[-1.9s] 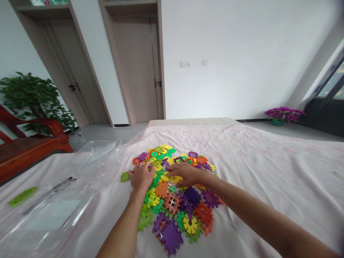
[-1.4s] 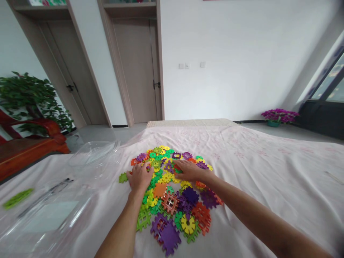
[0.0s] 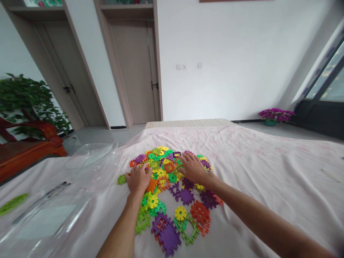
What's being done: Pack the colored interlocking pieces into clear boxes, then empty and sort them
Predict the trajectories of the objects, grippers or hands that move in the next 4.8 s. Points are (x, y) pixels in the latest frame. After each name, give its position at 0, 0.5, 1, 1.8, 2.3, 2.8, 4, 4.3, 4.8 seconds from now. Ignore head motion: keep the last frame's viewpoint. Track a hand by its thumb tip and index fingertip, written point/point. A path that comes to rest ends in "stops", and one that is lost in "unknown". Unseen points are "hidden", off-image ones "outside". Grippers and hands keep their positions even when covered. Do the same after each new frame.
pile of colorful interlocking pieces: (168, 189) (170, 190) (170, 189) (174, 196) (171, 197) (172, 200) (166, 202) (163, 197) (157, 198)
left hand: (150, 169)/(148, 165) (150, 168)/(149, 165) (151, 169)/(149, 164) (163, 168)/(159, 161) (153, 174)/(148, 164) (180, 190)/(173, 172) (196, 199)/(191, 182) (189, 202)/(185, 185) (214, 205)/(209, 187)
right hand: (178, 169)/(178, 158) (166, 186)/(161, 175) (182, 171)/(182, 165) (201, 171)/(199, 163) (202, 170)/(199, 163) (203, 170)/(200, 164) (203, 170)/(201, 164) (204, 170)/(201, 165) (207, 166)/(203, 163)

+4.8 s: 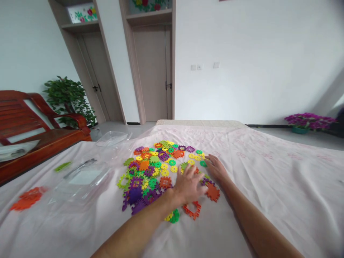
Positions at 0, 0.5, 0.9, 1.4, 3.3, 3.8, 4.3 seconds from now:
pile of colorful interlocking pieces: (159, 176) (154, 174) (152, 175) (148, 169) (148, 167) (148, 168) (152, 171)
left hand: (204, 187)/(203, 175) (185, 175)/(186, 166) (200, 204)/(200, 185) (179, 172)/(181, 171) (177, 157)/(175, 155) (177, 146)/(174, 143) (166, 152)/(163, 146)
right hand: (206, 160)/(204, 158) (207, 159)/(204, 162) (206, 160)/(204, 165) (210, 158)/(205, 160) (216, 156)/(210, 159) stops

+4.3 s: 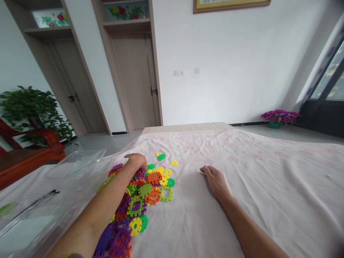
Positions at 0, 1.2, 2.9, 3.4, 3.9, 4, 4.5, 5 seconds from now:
pile of colorful interlocking pieces: (134, 196) (127, 203) (120, 210) (124, 209) (120, 212) (121, 212) (130, 203) (140, 200)
left hand: (151, 167)/(147, 160) (142, 188)/(141, 187) (129, 178)/(131, 171) (127, 192)/(132, 180) (109, 219)/(108, 198) (107, 227)/(106, 203) (142, 209)/(136, 188) (170, 186)/(169, 173)
right hand: (205, 167)/(201, 171) (162, 181)/(164, 165) (143, 169)/(145, 172) (161, 190)/(161, 185) (156, 171)/(155, 168) (167, 174)/(164, 170) (174, 179)/(172, 179) (187, 171)/(184, 170)

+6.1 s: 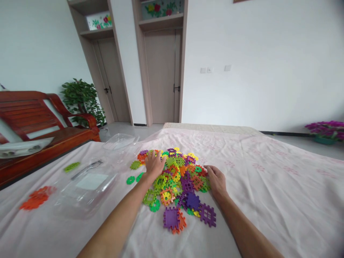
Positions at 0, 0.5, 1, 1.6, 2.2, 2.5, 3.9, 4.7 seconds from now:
pile of colorful interlocking pieces: (175, 183) (178, 184) (179, 184) (182, 183) (180, 185) (179, 186) (185, 180) (183, 176)
left hand: (165, 157)/(162, 152) (177, 162)/(170, 161) (166, 151)/(161, 146) (180, 158)/(175, 155) (169, 160)/(164, 156) (165, 168)/(160, 160) (186, 194)/(189, 175) (214, 232)/(218, 208)

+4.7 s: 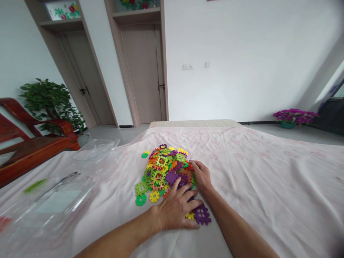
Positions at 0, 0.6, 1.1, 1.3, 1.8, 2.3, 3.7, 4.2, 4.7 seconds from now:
pile of colorful interlocking pieces: (168, 176) (165, 171) (164, 171) (165, 172) (165, 170) (166, 173) (161, 178) (159, 181) (159, 183)
left hand: (200, 229)/(203, 204) (178, 172)/(181, 167) (188, 186)/(193, 186) (203, 213)/(202, 200) (175, 169)/(178, 163) (178, 149)/(176, 147) (143, 161)/(146, 157) (144, 159)/(147, 158) (143, 153)/(143, 149)
right hand: (193, 162)/(189, 163) (191, 163)/(187, 165) (195, 161)/(191, 162) (196, 161)/(192, 162) (194, 161)/(190, 162) (185, 164)/(181, 165) (169, 153)/(167, 152) (166, 143)/(164, 146) (158, 156)/(157, 159)

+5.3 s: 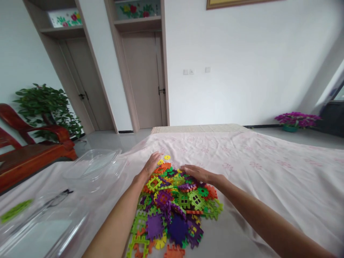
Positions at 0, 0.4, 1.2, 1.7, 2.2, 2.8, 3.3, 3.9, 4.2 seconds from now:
pile of colorful interlocking pieces: (171, 204) (172, 201) (170, 215) (176, 220) (178, 220) (178, 220) (178, 220) (175, 202) (175, 202)
left hand: (159, 157)/(164, 154) (173, 163)/(176, 165) (153, 189)/(157, 180) (157, 178)/(161, 174) (155, 188)/(157, 179) (165, 200)/(161, 178) outside/(166, 232) (183, 204)/(178, 178) (171, 176)/(168, 164)
right hand: (184, 169)/(179, 169) (190, 171)/(185, 168) (195, 189)/(189, 181) (200, 192)/(191, 185) (229, 190)/(224, 180) (208, 186)/(202, 174) outside/(187, 204) (191, 193)/(182, 175) (187, 176)/(187, 160)

